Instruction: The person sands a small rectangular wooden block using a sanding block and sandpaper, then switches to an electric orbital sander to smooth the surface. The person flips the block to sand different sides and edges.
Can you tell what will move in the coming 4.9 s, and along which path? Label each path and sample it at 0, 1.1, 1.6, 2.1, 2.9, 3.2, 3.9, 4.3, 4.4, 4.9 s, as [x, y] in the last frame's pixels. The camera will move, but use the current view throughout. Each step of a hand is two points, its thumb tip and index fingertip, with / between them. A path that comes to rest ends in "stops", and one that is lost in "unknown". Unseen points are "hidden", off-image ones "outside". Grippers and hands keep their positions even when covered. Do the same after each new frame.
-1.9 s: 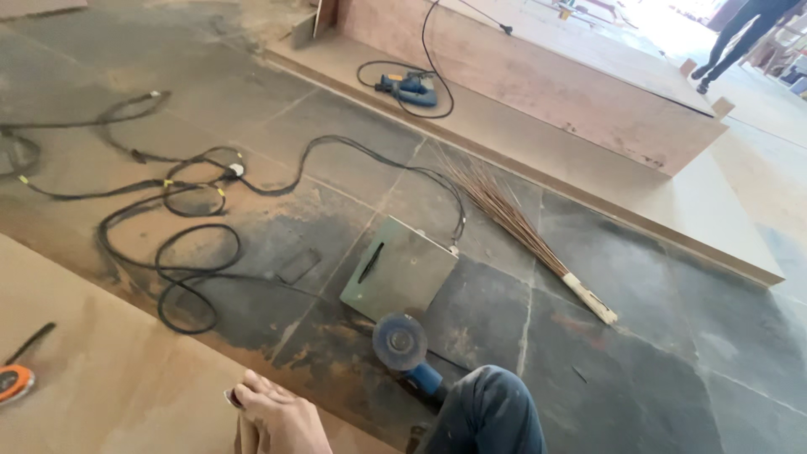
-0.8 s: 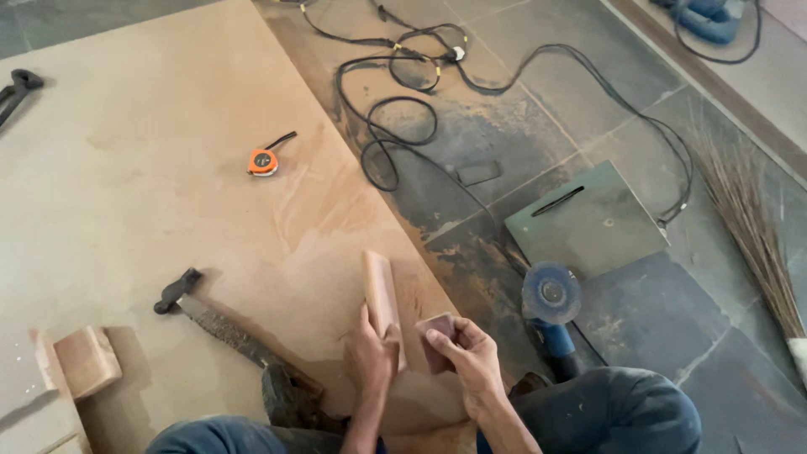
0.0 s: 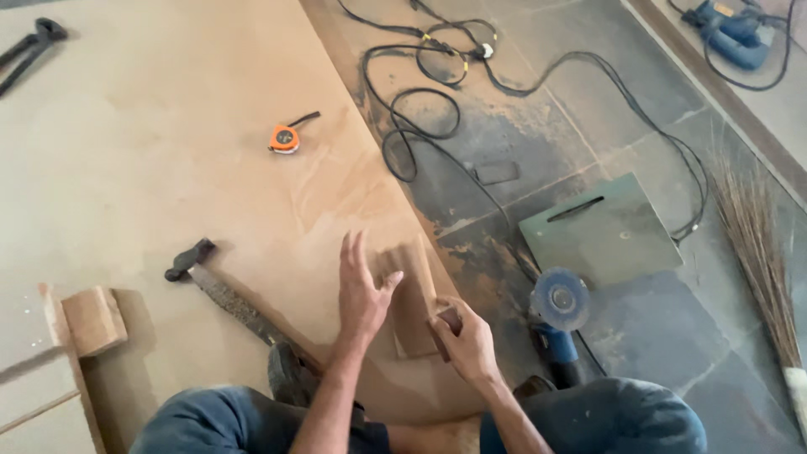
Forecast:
small rectangular wooden block: [410, 298] [399, 298] [383, 288] [373, 290] [378, 282] [392, 291] [411, 301] [407, 297] [410, 309] [389, 276]
folded reddish-brown sandpaper: [445, 330] hidden [409, 363] [402, 391] [459, 372] [438, 331] hidden hidden hidden hidden
left hand: [398, 272]/[364, 234] [392, 293]/[393, 306] [372, 281]/[373, 303] [350, 275]/[361, 285] [345, 270]/[384, 280] [366, 276]/[391, 293] [396, 292]/[398, 299] [389, 285]/[394, 295] [391, 291]/[396, 298] [375, 263]/[373, 283]
right hand: [434, 318]/[440, 302] [427, 322]/[440, 306] [411, 316]/[421, 306] [405, 350]/[414, 331] [460, 341]/[454, 351] [432, 315]/[431, 324] [440, 239]/[434, 250] [429, 303]/[434, 280] [433, 254]/[433, 250] [422, 366]/[430, 361]

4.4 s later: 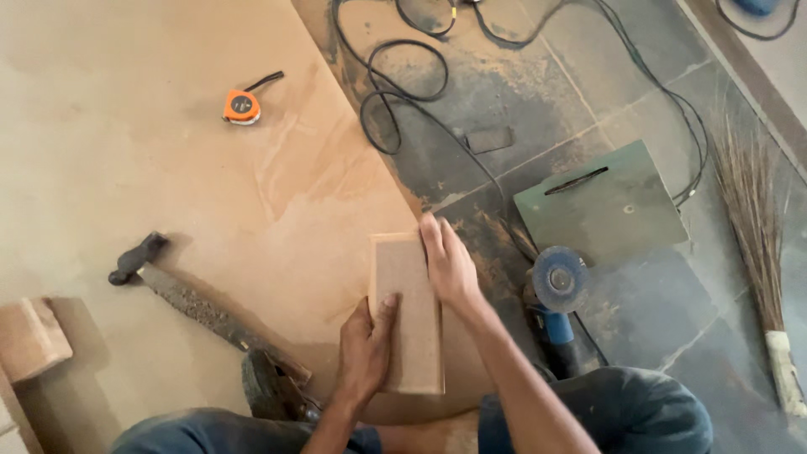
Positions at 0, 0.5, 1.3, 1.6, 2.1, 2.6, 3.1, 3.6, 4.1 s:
small rectangular wooden block: [407, 311] [384, 272] [389, 252] [384, 245] [387, 244] [386, 241] [386, 241] [388, 245] [390, 248]
folded reddish-brown sandpaper: hidden hidden [406, 289] [399, 284] [408, 286] hidden hidden hidden [387, 206]
left hand: [388, 294]/[392, 297] [369, 259]/[366, 278] [377, 219]/[361, 195] [366, 222]/[358, 194] [365, 222]/[357, 190] [363, 219]/[357, 189] [363, 223]/[356, 193] stops
right hand: [432, 246]/[431, 238] [418, 364]/[426, 357] [419, 309]/[414, 277] [411, 305]/[406, 272] [413, 290]/[410, 264] [418, 298]/[406, 264] [414, 291]/[397, 256] [414, 251]/[397, 214] [411, 230]/[394, 200]

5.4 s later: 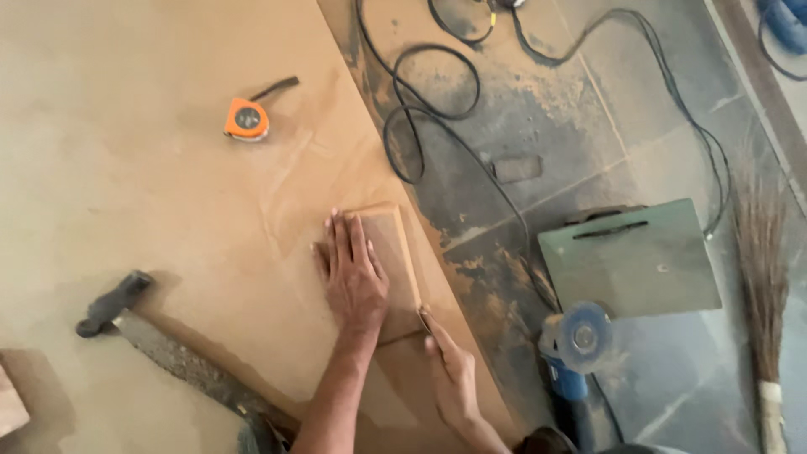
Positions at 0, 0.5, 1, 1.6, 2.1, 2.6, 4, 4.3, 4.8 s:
small rectangular wooden block: [390, 271] [389, 275] [386, 276] [389, 278] [395, 284] [394, 283] [398, 277] [408, 276] [398, 263]
folded reddish-brown sandpaper: [424, 320] [411, 333] [407, 332] [412, 327] [416, 340] [417, 329] [420, 353] [462, 331] [433, 303]
left hand: [368, 243]/[351, 213] [364, 247]/[348, 216] [360, 249]/[347, 215] [365, 256]/[355, 216] [369, 257]/[365, 215] [372, 256]/[371, 217] [368, 252]/[362, 215] [387, 242]/[365, 214] [372, 225]/[353, 206]
right hand: [429, 330]/[426, 309] [428, 349]/[418, 308] [427, 347]/[412, 309] [426, 345]/[415, 305] [425, 351]/[419, 312] [418, 334]/[423, 304] [419, 378]/[426, 327] [479, 352]/[459, 319] [458, 339]/[431, 297]

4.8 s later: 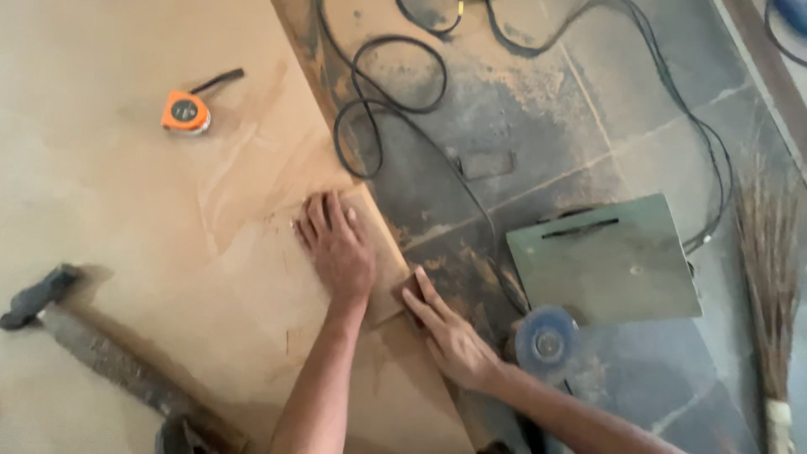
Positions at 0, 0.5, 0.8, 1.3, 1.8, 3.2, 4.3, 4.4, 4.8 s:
small rectangular wooden block: [377, 256] [389, 259] [382, 255] [382, 257] [382, 255] [384, 254] [389, 254] stops
folded reddish-brown sandpaper: [411, 300] [375, 197] [413, 299] [409, 291] hidden hidden hidden [393, 200] [444, 329]
left hand: [351, 215]/[333, 195] [351, 233]/[342, 194] [347, 229]/[342, 192] [350, 226]/[343, 193] [347, 223]/[340, 191] [353, 213]/[345, 188] [356, 225]/[356, 188] [361, 231]/[359, 189] [353, 224]/[347, 189]
right hand: [436, 340]/[409, 293] [391, 223]/[383, 194] [450, 318]/[413, 283] [431, 312]/[405, 276] [420, 275]/[392, 235] [429, 276]/[403, 242] [422, 271]/[408, 236] [407, 225]/[397, 194] [462, 341]/[443, 316]

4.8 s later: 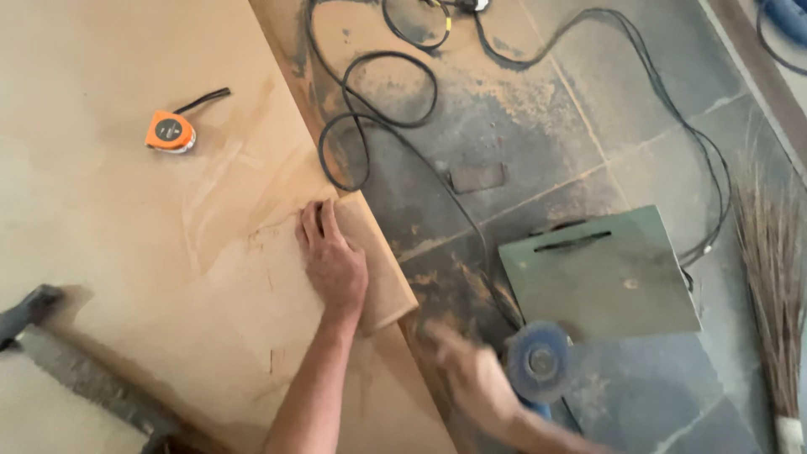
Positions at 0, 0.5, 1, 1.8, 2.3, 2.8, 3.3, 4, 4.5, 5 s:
small rectangular wooden block: [376, 262] [372, 291] [366, 356] [343, 291] [299, 343] [322, 302] [341, 267] [346, 286] [345, 301] [367, 301]
folded reddish-brown sandpaper: [429, 340] [443, 320] [436, 281] [342, 339] hidden hidden hidden hidden hidden [391, 208]
left hand: [334, 232]/[326, 196] [375, 308]/[304, 233] [357, 380]/[330, 376] [340, 351]/[318, 318] [348, 361]/[330, 323] unknown
right hand: [447, 353]/[428, 327] [465, 317]/[455, 317] [449, 291]/[440, 286] [328, 318]/[359, 327] [329, 232]/[352, 237] [339, 252]/[367, 246] [330, 294]/[357, 281] [327, 324]/[350, 292] [343, 226]/[369, 222] [374, 204]/[404, 207]

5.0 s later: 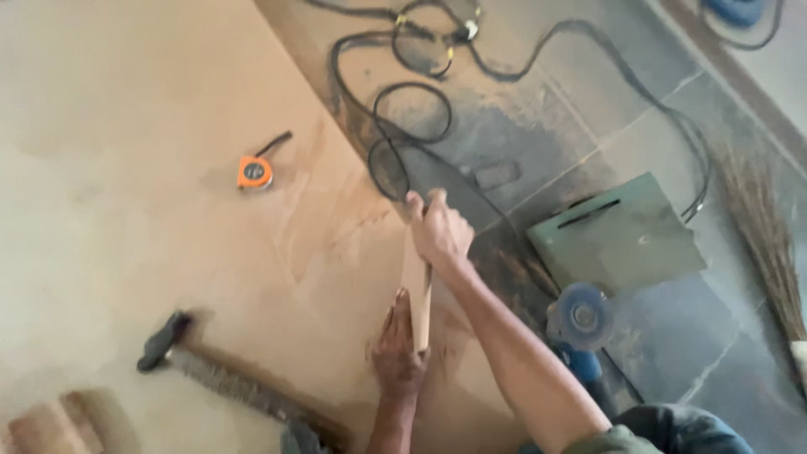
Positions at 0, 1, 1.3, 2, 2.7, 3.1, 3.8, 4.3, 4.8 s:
small rectangular wooden block: [417, 285] [396, 266] [408, 278] [407, 283] [417, 277] [427, 268] [420, 274] [412, 256] [417, 302]
folded reddish-brown sandpaper: [422, 206] [401, 310] hidden hidden hidden [405, 295] [469, 293] [415, 284] hidden
left hand: [420, 334]/[400, 293] [415, 318]/[409, 303] [425, 311]/[416, 313] [423, 312]/[410, 304] [425, 313]/[409, 292] [417, 324]/[414, 314] [422, 304]/[410, 287] [416, 314]/[408, 299] [426, 323]/[416, 305]
right hand: [411, 204]/[431, 204] [381, 295]/[410, 255] [383, 193]/[416, 167] [376, 202]/[408, 169] [394, 176]/[420, 168] [389, 295]/[444, 263] [455, 303]/[484, 267] [397, 272]/[426, 267] [401, 221]/[428, 196]

